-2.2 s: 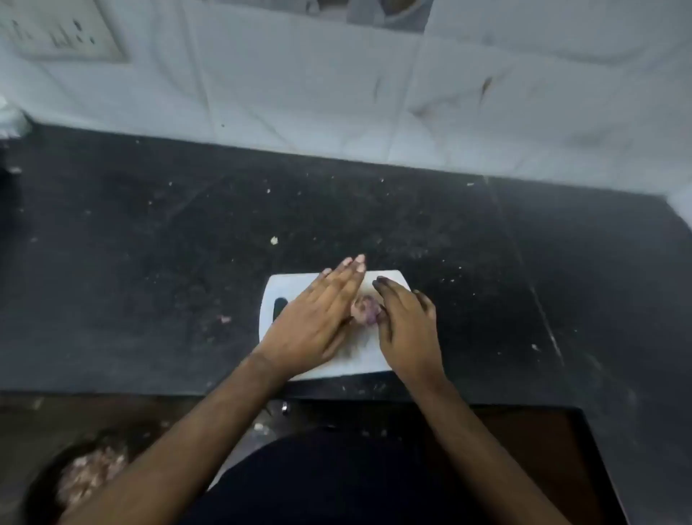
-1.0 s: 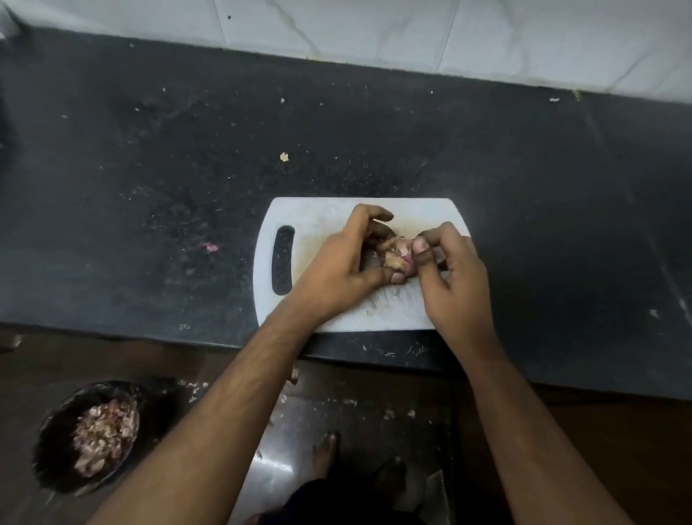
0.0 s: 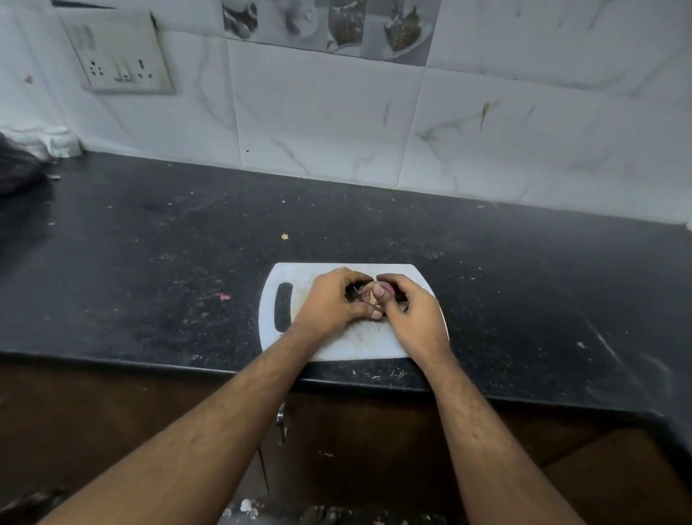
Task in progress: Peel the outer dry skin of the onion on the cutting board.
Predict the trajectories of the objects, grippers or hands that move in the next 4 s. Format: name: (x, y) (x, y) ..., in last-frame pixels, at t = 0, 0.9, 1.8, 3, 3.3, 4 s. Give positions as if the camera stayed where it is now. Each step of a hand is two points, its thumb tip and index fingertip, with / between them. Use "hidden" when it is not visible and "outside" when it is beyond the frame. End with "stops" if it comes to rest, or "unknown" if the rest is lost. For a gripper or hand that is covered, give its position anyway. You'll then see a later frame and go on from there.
left hand: (382, 317)/(373, 284) (382, 320)/(387, 280) (388, 311)/(383, 288) (391, 318)/(378, 278) stops
right hand: (377, 286)/(378, 279) (399, 278)/(396, 284) (400, 287)/(396, 288) (397, 291)/(393, 289) (403, 292)/(394, 290) (391, 293)/(391, 284)

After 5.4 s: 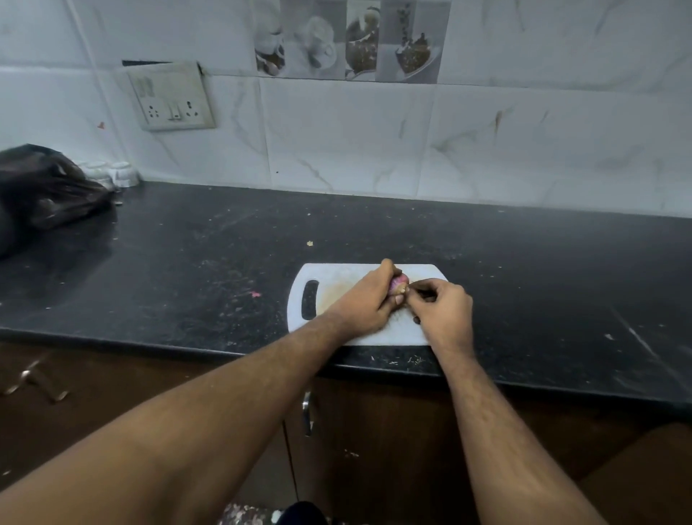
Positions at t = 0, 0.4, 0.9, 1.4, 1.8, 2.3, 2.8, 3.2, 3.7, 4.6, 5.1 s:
left hand: (400, 294)/(395, 283) (403, 297)/(400, 283) (401, 301)/(396, 267) (415, 305)/(408, 276) (409, 298)/(403, 277) (410, 303)/(406, 283) (411, 305)/(408, 281) (407, 307)/(395, 282) (412, 310)/(411, 275) (411, 301)/(394, 283) (414, 304)/(393, 281)
right hand: (405, 289)/(409, 290) (415, 291)/(416, 294) (410, 289)/(409, 281) (435, 277)/(433, 279) (409, 282)/(412, 278) (428, 280)/(420, 282) (438, 276)/(441, 284) (456, 289)/(451, 283) (421, 278)/(416, 280) (433, 285)/(441, 275) (418, 283)/(414, 280)

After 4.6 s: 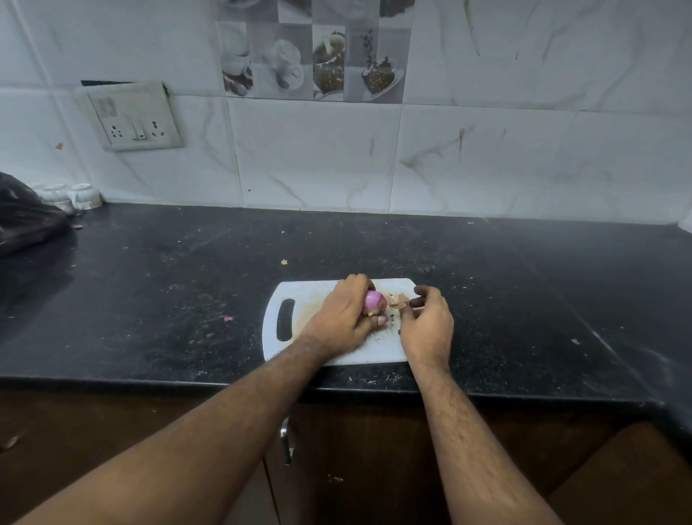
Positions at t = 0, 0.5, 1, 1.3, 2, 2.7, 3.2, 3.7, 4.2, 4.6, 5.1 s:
left hand: (386, 317)/(369, 299) (390, 320)/(367, 297) (366, 301)/(366, 288) (361, 292)/(370, 287) (379, 311)/(372, 294) (374, 307)/(369, 291) (371, 311)/(370, 287) (374, 313)/(372, 287) (371, 316)/(363, 296) (381, 322)/(375, 294) (380, 318)/(370, 294)
right hand: (407, 299)/(415, 289) (392, 298)/(388, 295) (388, 299)/(389, 313) (379, 307)/(379, 293) (393, 305)/(390, 294) (388, 306)/(385, 295) (386, 305)/(387, 302) (392, 305)/(397, 304) (402, 288)/(402, 290) (391, 300)/(389, 306) (393, 299)/(389, 281)

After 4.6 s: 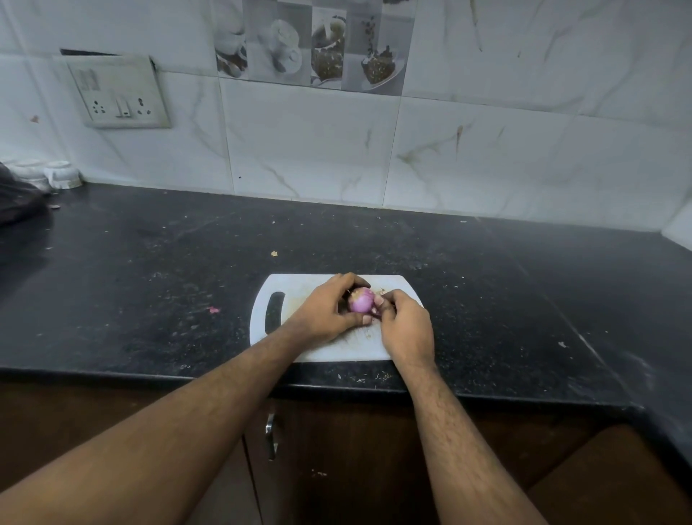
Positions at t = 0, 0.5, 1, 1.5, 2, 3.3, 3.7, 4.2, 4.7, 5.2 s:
small red onion: (361, 300) (361, 299) (359, 299) (354, 301) (355, 300) (347, 294) (347, 300) stops
left hand: (372, 319)/(367, 290) (372, 315)/(362, 290) (364, 306)/(359, 283) (358, 316)/(357, 293) (364, 315)/(353, 293) (358, 295)/(340, 289) (355, 309)/(357, 293) (363, 317)/(364, 289) (363, 315)/(360, 284) (364, 324)/(354, 292)
right hand: (383, 297)/(380, 303) (386, 296)/(382, 278) (376, 298)/(373, 292) (370, 303)/(369, 298) (381, 295)/(378, 294) (382, 307)/(389, 306) (384, 301)/(370, 291) (364, 302)/(363, 297) (362, 303)/(361, 297) (367, 305)/(366, 302)

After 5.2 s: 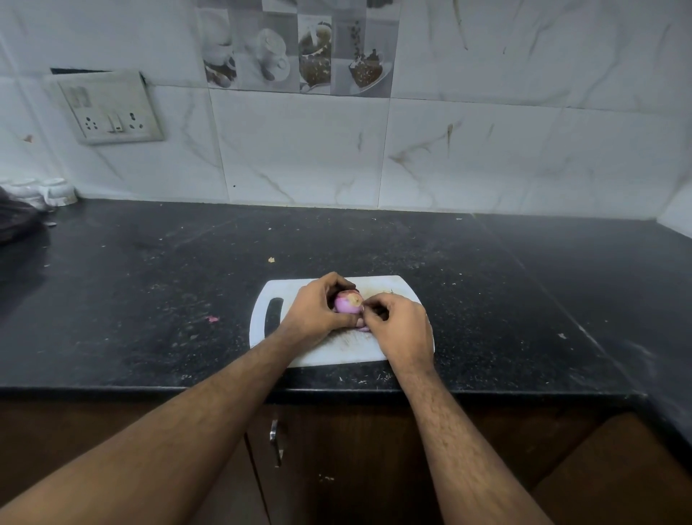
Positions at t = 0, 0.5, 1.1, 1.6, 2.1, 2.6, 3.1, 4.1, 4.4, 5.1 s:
left hand: (364, 325)/(352, 294) (370, 323)/(351, 298) (363, 317)/(358, 286) (355, 303)/(353, 279) (362, 305)/(362, 286) (357, 308)/(361, 287) (357, 312)/(362, 291) (358, 303)/(355, 287) (364, 312)/(358, 289) (355, 310)/(357, 288)
right hand: (365, 307)/(364, 303) (377, 307)/(379, 306) (370, 298)/(378, 307) (396, 298)/(399, 299) (375, 299)/(371, 290) (368, 304)/(372, 301) (379, 305)/(386, 305) (371, 299)/(370, 287) (375, 301)/(372, 286) (370, 303)/(369, 308)

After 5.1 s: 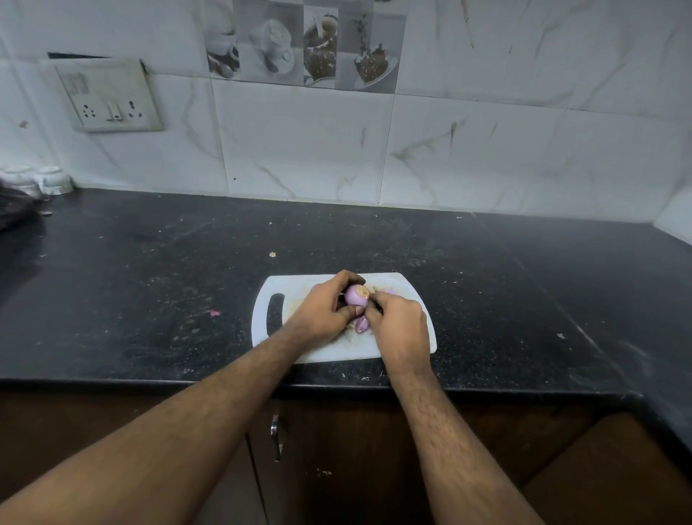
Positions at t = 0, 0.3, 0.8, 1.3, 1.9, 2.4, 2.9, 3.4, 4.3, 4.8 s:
left hand: (357, 307)/(360, 284) (357, 308)/(360, 287) (363, 308)/(358, 288) (367, 312)/(366, 285) (366, 307)/(367, 284) (355, 286)/(363, 278) (357, 289)/(369, 284) (360, 290)/(369, 288) (350, 287)/(363, 285) (354, 285)/(361, 285)
right hand: (372, 300)/(371, 305) (375, 299)/(378, 300) (373, 293)/(372, 284) (398, 310)/(372, 300) (376, 295)/(371, 290) (375, 296)/(369, 291) (369, 299)/(366, 294) (366, 299)/(364, 300) (387, 300)/(384, 292) (367, 297)/(364, 297)

